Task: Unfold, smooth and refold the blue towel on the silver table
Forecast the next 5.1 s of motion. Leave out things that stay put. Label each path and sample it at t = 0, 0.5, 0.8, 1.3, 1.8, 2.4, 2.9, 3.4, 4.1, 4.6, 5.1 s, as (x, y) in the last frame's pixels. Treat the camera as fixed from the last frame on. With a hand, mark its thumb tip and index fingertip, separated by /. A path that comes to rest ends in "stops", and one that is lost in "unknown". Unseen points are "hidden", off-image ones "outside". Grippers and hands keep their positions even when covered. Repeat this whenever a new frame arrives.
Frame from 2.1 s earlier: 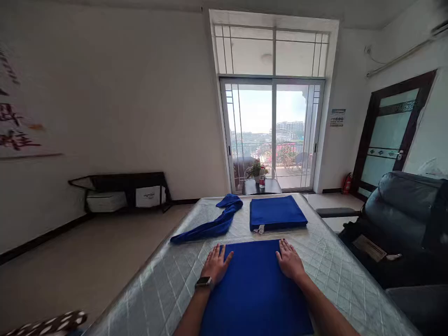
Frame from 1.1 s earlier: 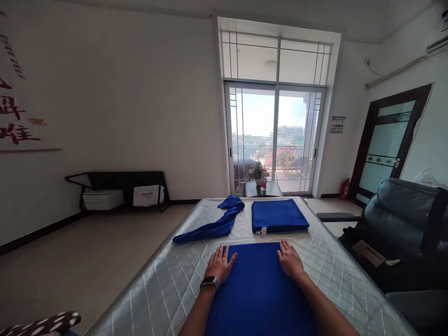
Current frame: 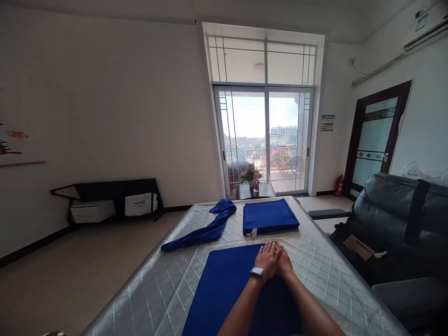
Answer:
left hand: (280, 254)/(275, 243) (247, 255)/(241, 247) (226, 257)/(217, 250) (227, 258)/(217, 250) (227, 258)/(218, 251) (261, 256)/(255, 248) (244, 265)/(238, 255) (225, 268)/(216, 259) (225, 267)/(215, 259) (226, 267)/(212, 260) (277, 254)/(272, 245)

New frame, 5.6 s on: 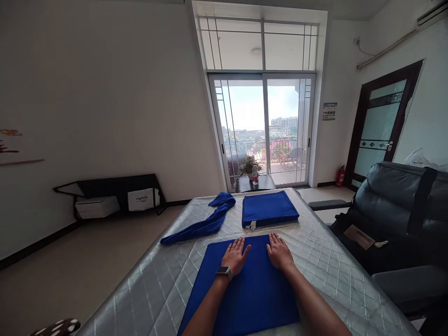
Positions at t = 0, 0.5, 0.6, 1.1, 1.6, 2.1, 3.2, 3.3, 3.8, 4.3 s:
left hand: (249, 248)/(245, 240) (228, 250)/(221, 242) (228, 250)/(221, 242) (228, 250)/(220, 242) (228, 251)/(221, 243) (255, 255)/(254, 244) (222, 267)/(215, 256) stops
right hand: (268, 246)/(270, 235) (267, 246)/(270, 235) (267, 246)/(270, 235) (266, 246)/(269, 235) (268, 261)/(272, 247) (269, 260)/(272, 246) (267, 260)/(272, 246) (267, 260)/(271, 246) (267, 268)/(271, 252) (268, 271)/(273, 255)

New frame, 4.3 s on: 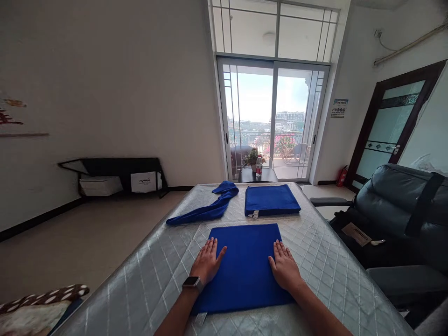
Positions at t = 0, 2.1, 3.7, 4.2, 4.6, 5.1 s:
left hand: (224, 249)/(215, 240) (217, 269)/(212, 254) unknown
right hand: (270, 257)/(274, 243) (270, 282)/(276, 262) (269, 279)/(274, 260) (269, 256)/(274, 243) stops

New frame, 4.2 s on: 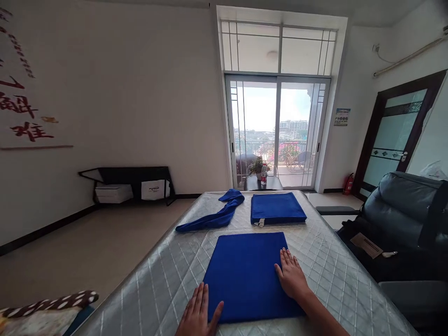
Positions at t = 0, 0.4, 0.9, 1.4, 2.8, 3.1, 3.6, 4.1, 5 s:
right hand: (276, 265)/(281, 252) (278, 265)/(282, 252) (278, 265)/(281, 252) (277, 264)/(281, 251) (276, 243)/(278, 233) (278, 244)/(278, 234) (276, 243)/(278, 232) (276, 243)/(278, 233) (277, 256)/(280, 244)

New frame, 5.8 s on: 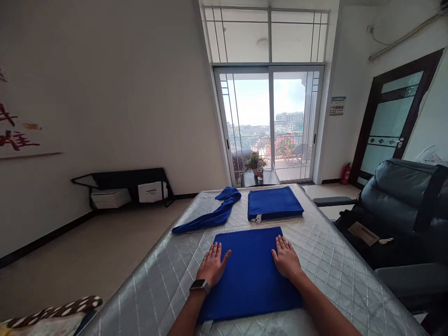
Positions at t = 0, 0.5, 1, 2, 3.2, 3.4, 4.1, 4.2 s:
left hand: (229, 253)/(220, 244) (229, 253)/(219, 245) (228, 254)/(219, 244) (276, 236)/(272, 230) (230, 240)/(223, 234) (230, 240)/(223, 233) (230, 237)/(221, 230) (246, 236)/(240, 228)
right hand: (273, 250)/(277, 238) (272, 250)/(275, 237) (269, 237)/(272, 227) (274, 239)/(273, 228) (270, 238)/(272, 228) (270, 238)/(273, 228) (271, 246)/(275, 235) (271, 247)/(275, 235)

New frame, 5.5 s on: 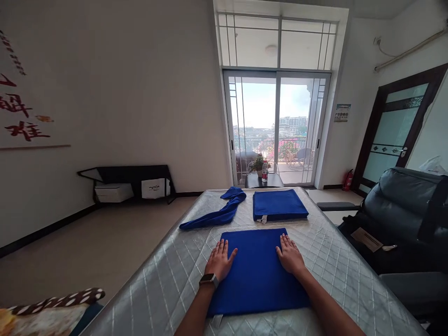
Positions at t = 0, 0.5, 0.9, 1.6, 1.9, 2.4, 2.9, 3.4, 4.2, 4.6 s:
left hand: (236, 250)/(227, 241) (236, 250)/(227, 241) (236, 251)/(227, 241) (281, 258)/(275, 246) (272, 262)/(266, 249) (232, 273)/(224, 258) (232, 273)/(225, 259) (276, 287)/(272, 264) unknown
right hand: (277, 247)/(281, 236) (278, 252)/(281, 240) (279, 257)/(283, 245) (282, 259)/(283, 246) (281, 258)/(284, 245) (281, 259)/(284, 245) (283, 279)/(287, 262) (285, 284)/(288, 267) stops

